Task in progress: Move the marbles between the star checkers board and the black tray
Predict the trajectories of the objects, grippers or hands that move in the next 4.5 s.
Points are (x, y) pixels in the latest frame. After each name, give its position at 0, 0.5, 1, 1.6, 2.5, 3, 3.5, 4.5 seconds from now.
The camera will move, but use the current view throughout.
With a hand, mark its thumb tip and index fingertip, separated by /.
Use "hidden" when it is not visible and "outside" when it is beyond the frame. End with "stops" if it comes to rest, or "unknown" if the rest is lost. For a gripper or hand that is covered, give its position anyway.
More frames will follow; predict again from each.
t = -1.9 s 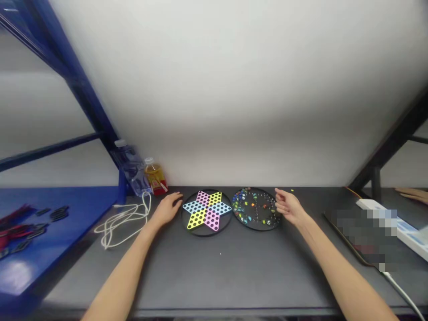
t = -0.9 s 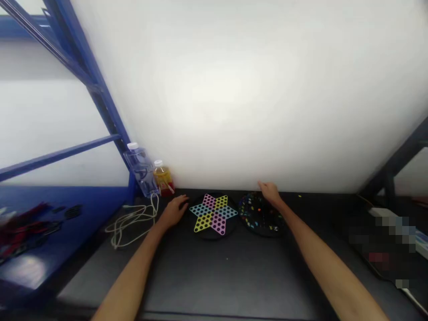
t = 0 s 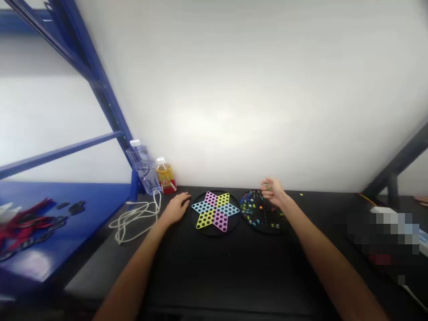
bunch of green marbles: (267, 186) hidden hidden hidden hidden hidden (280, 203) (278, 205)
right hand: (263, 180)/(262, 188) (252, 194)/(251, 193) unknown

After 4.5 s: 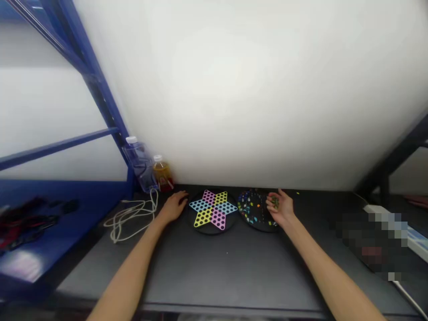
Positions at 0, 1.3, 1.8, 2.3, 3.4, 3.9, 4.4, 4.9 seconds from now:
bunch of green marbles: (275, 202) (230, 196) stops
right hand: (277, 190)/(275, 196) (231, 180)/(229, 187) (232, 179)/(228, 187) (245, 184)/(243, 188) (280, 190)/(278, 195) (281, 198)/(282, 203) unknown

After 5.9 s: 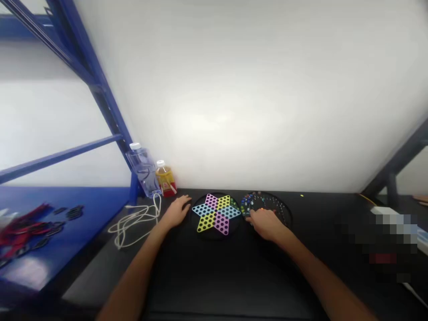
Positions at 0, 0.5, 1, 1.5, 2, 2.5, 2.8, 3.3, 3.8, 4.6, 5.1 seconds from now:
bunch of yellow marbles: hidden hidden hidden hidden hidden hidden (256, 192) hidden hidden (237, 217) (238, 218)
left hand: (191, 205)/(193, 199) (190, 205)/(192, 199) (190, 205)/(192, 199) (190, 205)/(192, 199) (190, 205)/(192, 200) (190, 206)/(192, 200) (191, 202)/(193, 200) (195, 207)/(195, 211) (192, 201)/(190, 211) stops
right hand: (249, 219)/(254, 220) (266, 193)/(262, 198) (246, 201)/(252, 206) (243, 204)/(249, 207) (251, 189)/(257, 199) (242, 210)/(243, 209) (256, 190)/(254, 193) (257, 189)/(263, 199) (236, 189)/(240, 198) (232, 193)/(235, 203) (258, 189)/(258, 198)

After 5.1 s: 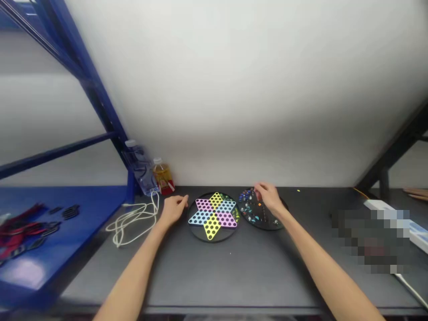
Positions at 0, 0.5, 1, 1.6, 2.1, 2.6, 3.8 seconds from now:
right hand: (255, 185)/(255, 193) (264, 205)/(262, 204) (259, 215)/(259, 213) (255, 219)/(257, 217) (263, 192)/(263, 199) (252, 202)/(254, 208) (251, 209)/(254, 208)

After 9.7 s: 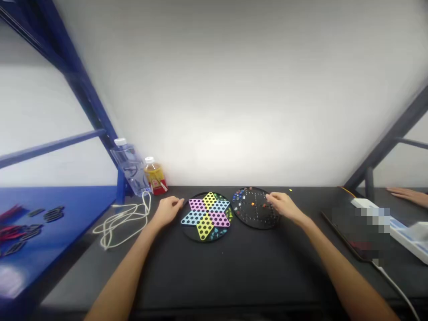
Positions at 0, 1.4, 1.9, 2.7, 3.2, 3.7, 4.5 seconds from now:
right hand: (268, 197)/(271, 205) (245, 187)/(250, 195) (239, 199)/(240, 198) (245, 193)/(248, 200) (240, 200)/(241, 201) unknown

